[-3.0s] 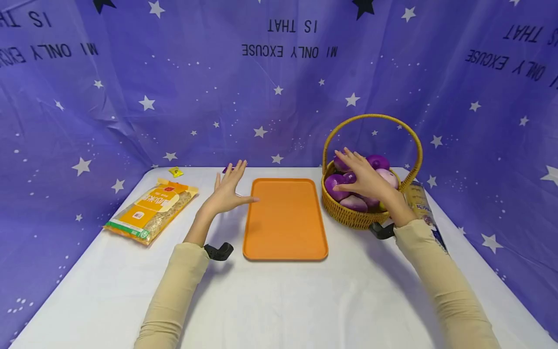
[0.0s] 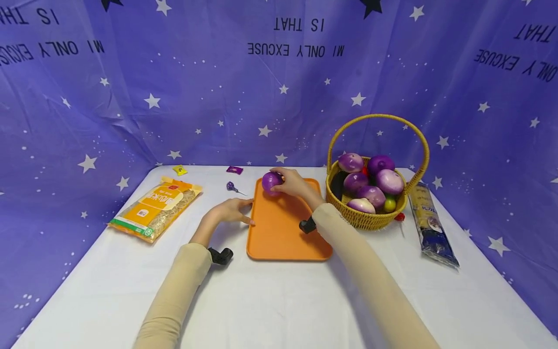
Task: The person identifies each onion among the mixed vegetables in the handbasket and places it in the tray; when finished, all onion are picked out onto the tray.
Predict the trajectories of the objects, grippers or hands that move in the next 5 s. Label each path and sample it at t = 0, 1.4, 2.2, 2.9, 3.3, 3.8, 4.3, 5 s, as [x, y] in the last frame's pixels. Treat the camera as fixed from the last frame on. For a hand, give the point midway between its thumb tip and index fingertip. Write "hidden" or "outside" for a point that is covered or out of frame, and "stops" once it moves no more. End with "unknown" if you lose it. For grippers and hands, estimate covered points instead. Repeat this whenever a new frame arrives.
right hand: [269, 180] [278, 180] [333, 181] [348, 161] [348, 159] [349, 160] [346, 159] [341, 168]

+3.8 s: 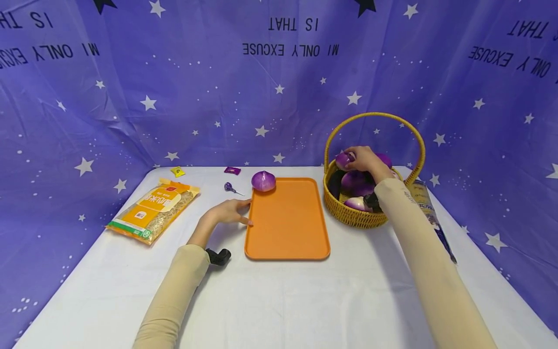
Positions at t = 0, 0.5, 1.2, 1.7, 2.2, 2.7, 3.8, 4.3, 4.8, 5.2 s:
medium purple onion: [345, 161] [344, 160] [339, 168] [305, 178] [290, 184] [287, 181] [291, 185] stops
right hand: [346, 159] [343, 158] [337, 167] [303, 180] [286, 184] [283, 180] [293, 178] [332, 176] [376, 167] [383, 173]

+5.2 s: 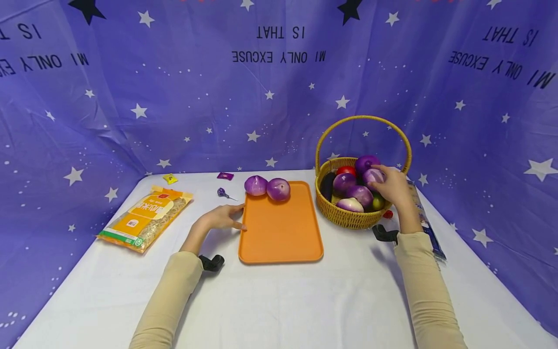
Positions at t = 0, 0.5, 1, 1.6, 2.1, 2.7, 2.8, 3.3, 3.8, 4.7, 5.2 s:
pale purple-white onion: [374, 179] [373, 179] [364, 170] [325, 175] [280, 192] [263, 198] [263, 198] [265, 200] stops
right hand: [372, 174] [375, 176] [364, 167] [325, 174] [282, 193] [261, 196] [260, 196] [262, 199] [264, 198] [330, 180] [355, 167]

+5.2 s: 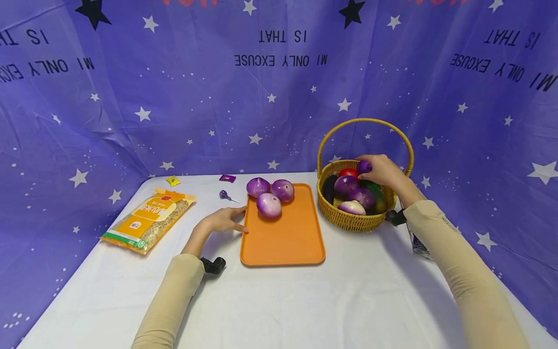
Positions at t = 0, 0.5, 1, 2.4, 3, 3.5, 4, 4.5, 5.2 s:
dark purple onion: [365, 168] [367, 167] [368, 167] [345, 169] [312, 197] [295, 203] stops
right hand: [357, 169] [366, 166] [369, 165] [347, 167] [313, 195] [294, 200] [292, 199] [293, 200] [325, 193]

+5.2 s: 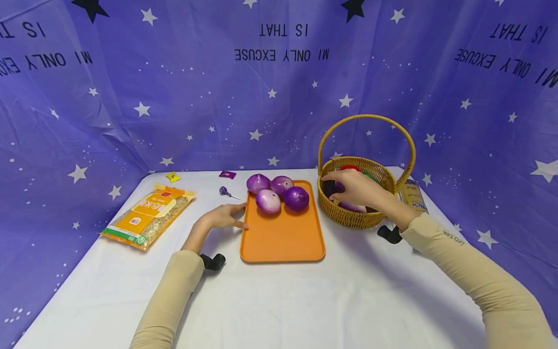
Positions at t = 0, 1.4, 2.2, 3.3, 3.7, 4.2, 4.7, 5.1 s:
purple onion with cream patch: [352, 207] [350, 200] [335, 192] [279, 219] stops
right hand: [325, 190] [347, 201] [331, 193] [279, 216] [277, 213] [280, 215] [288, 211] [313, 203]

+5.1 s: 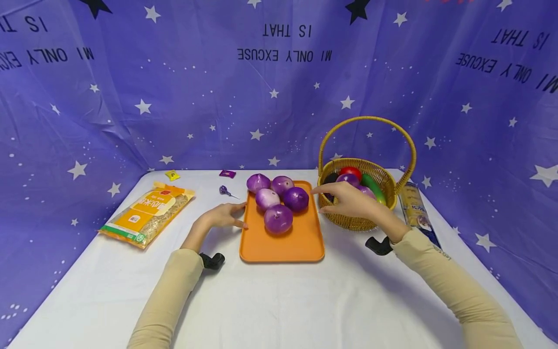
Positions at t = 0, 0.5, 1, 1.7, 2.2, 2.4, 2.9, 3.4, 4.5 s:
large purple onion: [367, 193] [367, 193] [362, 200] [362, 199] [360, 194] [357, 190] [338, 189] [311, 214] [303, 215]
right hand: [314, 204] [347, 196] [357, 194] [357, 196] [356, 191] [354, 186] [338, 186] [310, 214] [307, 208]

